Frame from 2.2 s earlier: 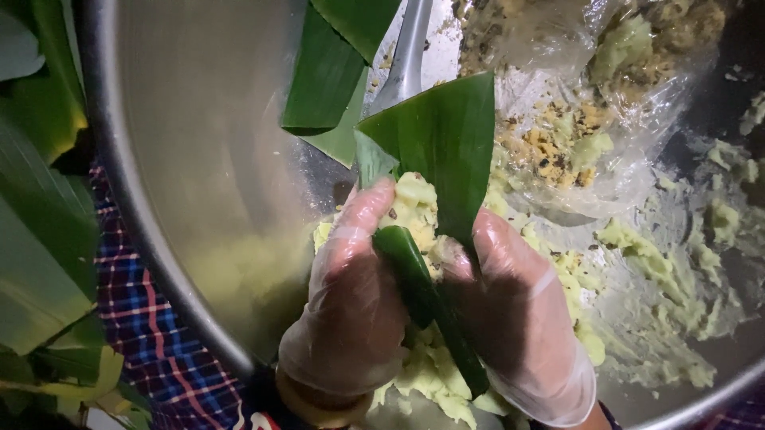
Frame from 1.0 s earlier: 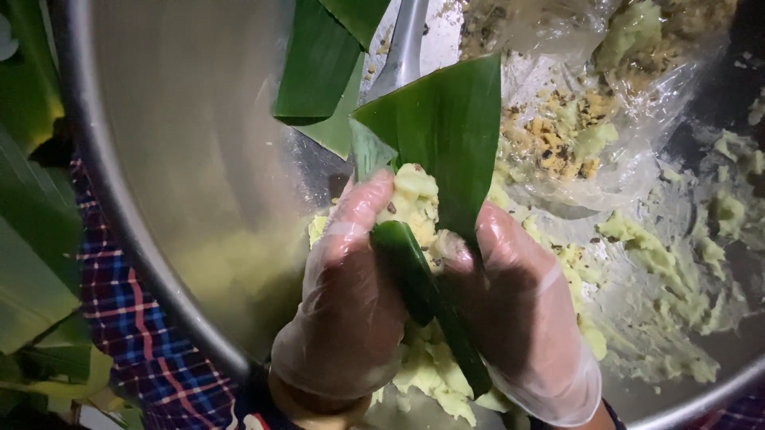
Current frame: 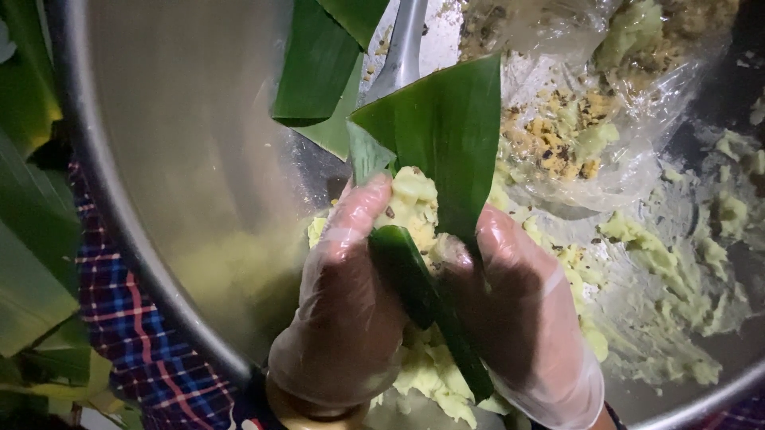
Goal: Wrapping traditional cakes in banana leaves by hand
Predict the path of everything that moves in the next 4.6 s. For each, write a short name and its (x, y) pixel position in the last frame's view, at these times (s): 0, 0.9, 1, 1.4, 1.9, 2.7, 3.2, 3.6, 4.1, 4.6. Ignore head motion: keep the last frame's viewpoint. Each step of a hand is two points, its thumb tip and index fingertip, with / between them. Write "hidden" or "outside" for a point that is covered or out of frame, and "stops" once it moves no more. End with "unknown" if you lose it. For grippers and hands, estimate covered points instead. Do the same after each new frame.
banana leaf wrap with dough and filling: (424, 211) (425, 210) (425, 209) (426, 207) (424, 209) (422, 212) (429, 216) (429, 221) (411, 230) (423, 235)
left hand: (372, 188)/(433, 157) (379, 190)/(439, 150) (375, 191)/(444, 160) (376, 192)/(415, 174) (373, 191)/(430, 150) (367, 187)/(424, 184) (359, 287)/(389, 151) (418, 204)/(435, 137) (384, 164)/(426, 162) (406, 197)/(424, 166)
right hand: (450, 266)/(441, 205) (449, 259)/(437, 217) (447, 259)/(444, 222) (460, 252)/(445, 231) (458, 255)/(447, 219) (450, 246)/(430, 196) (440, 249)/(453, 203) (423, 275)/(406, 208) (436, 255)/(440, 171) (432, 228)/(441, 160)

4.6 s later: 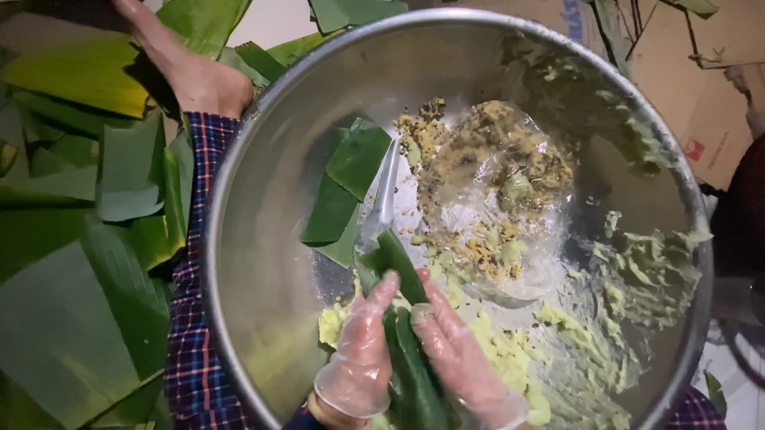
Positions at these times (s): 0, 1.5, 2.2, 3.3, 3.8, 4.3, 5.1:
banana leaf wrap with dough and filling: (404, 325) (417, 328) (409, 306) (409, 310) (409, 304) (425, 305) (390, 290)
small lump of pale green dough: hidden hidden (523, 247) (523, 266) (430, 317) (420, 310) hidden
left hand: (390, 299)/(402, 279) (390, 303)/(401, 276) (379, 279)/(398, 266) (385, 283)/(401, 274) (377, 287)/(394, 274) (399, 303)/(411, 274) (359, 286)/(367, 272)
right hand: (407, 316)/(412, 274) (446, 313)/(436, 304) (511, 278)/(504, 258) (516, 271)/(516, 257) (427, 326)/(416, 310) (426, 315)/(417, 301) (391, 371)/(376, 323)

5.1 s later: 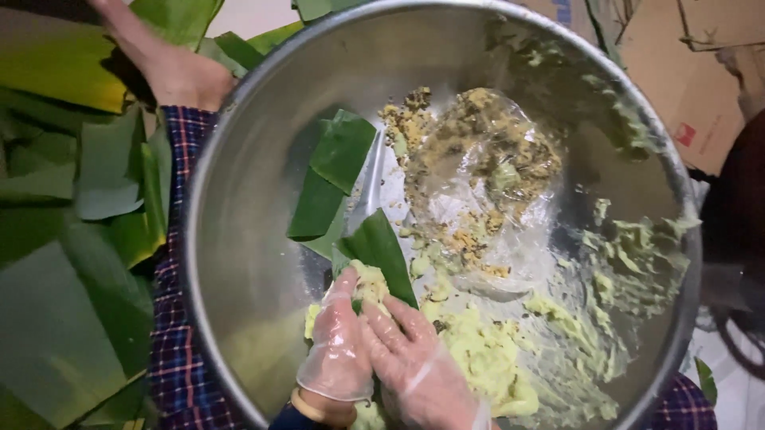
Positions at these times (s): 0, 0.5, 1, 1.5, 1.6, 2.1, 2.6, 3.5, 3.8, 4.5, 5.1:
banana leaf wrap with dough and filling: (375, 284) (401, 307) (401, 306) (390, 303) stops
left hand: (344, 281)/(353, 267) (382, 305)/(388, 271) (386, 300)/(388, 267) (369, 306)/(372, 273) (365, 311)/(371, 273) (368, 314)/(367, 273) (354, 304)/(371, 272) (356, 295)/(370, 270) (357, 285)/(370, 266) (355, 298)/(369, 276) (375, 308)/(368, 278)
right hand: (375, 366)/(359, 318) (399, 333)/(386, 285) (402, 330)/(394, 281) (402, 341)/(389, 325) (401, 342)/(389, 325) (397, 339)/(387, 320) (399, 335)/(388, 316) (401, 334)/(390, 315) (400, 334)/(390, 313) (400, 331)/(391, 314) (406, 333)/(391, 314)

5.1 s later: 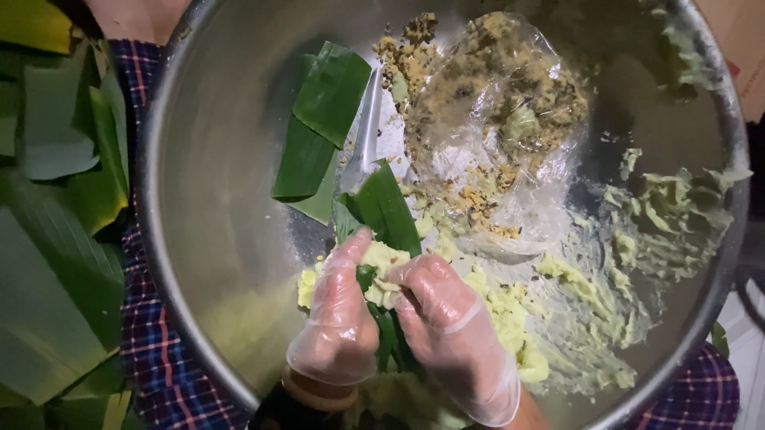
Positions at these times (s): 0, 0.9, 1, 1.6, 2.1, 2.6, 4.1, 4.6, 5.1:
left hand: (369, 274)/(360, 241) (355, 286)/(360, 241) (367, 286)/(364, 242) (358, 280)/(361, 243) (362, 279)/(360, 238) (362, 263)/(352, 241) (361, 283)/(362, 242) (370, 278)/(361, 244) (363, 276)/(360, 243)

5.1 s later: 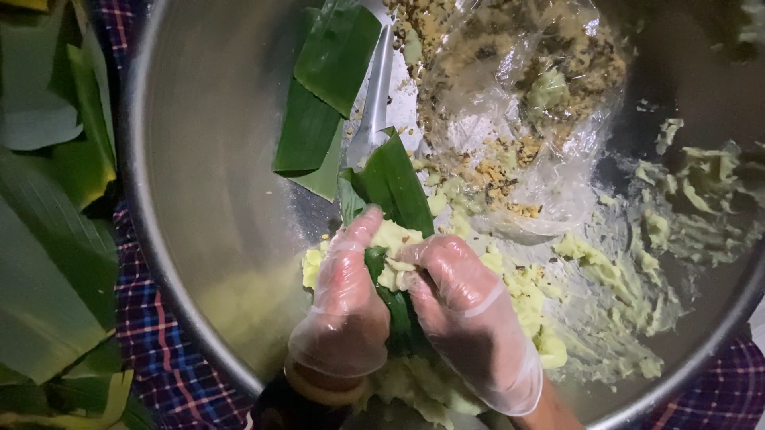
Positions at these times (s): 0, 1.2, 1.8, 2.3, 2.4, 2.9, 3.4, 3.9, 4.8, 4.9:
left hand: (371, 259)/(369, 222) (376, 263)/(369, 223) (385, 265)/(373, 221) (389, 264)/(372, 219) (385, 265)/(371, 218) (388, 254)/(372, 221) (392, 265)/(374, 220) (390, 258)/(372, 219) (386, 262)/(370, 221) (386, 263)/(375, 223)

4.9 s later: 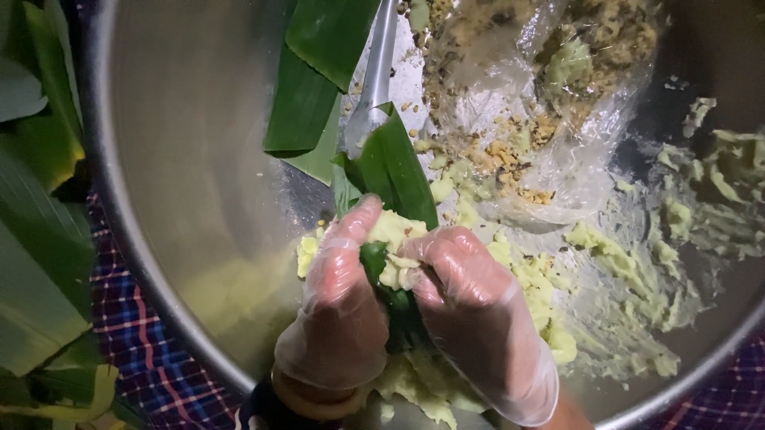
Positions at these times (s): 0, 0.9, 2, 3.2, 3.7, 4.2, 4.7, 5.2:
banana leaf wrap with dough and filling: (391, 228) (387, 225) (388, 226) (389, 226) (405, 213) (450, 186) (458, 233) (450, 229)
left hand: (386, 253)/(374, 209) (333, 244)/(385, 208) (340, 259)/(376, 210) (364, 249)/(371, 209) (376, 219)/(362, 183) (413, 172)/(442, 142) (449, 203)/(443, 165) (422, 172)/(441, 150)
right hand: (424, 280)/(403, 259) (424, 281)/(403, 256) (424, 275)/(405, 253) (421, 275)/(401, 250) (431, 257)/(418, 231) (435, 242)/(429, 189) (480, 215)/(452, 196) (441, 222)/(434, 203)

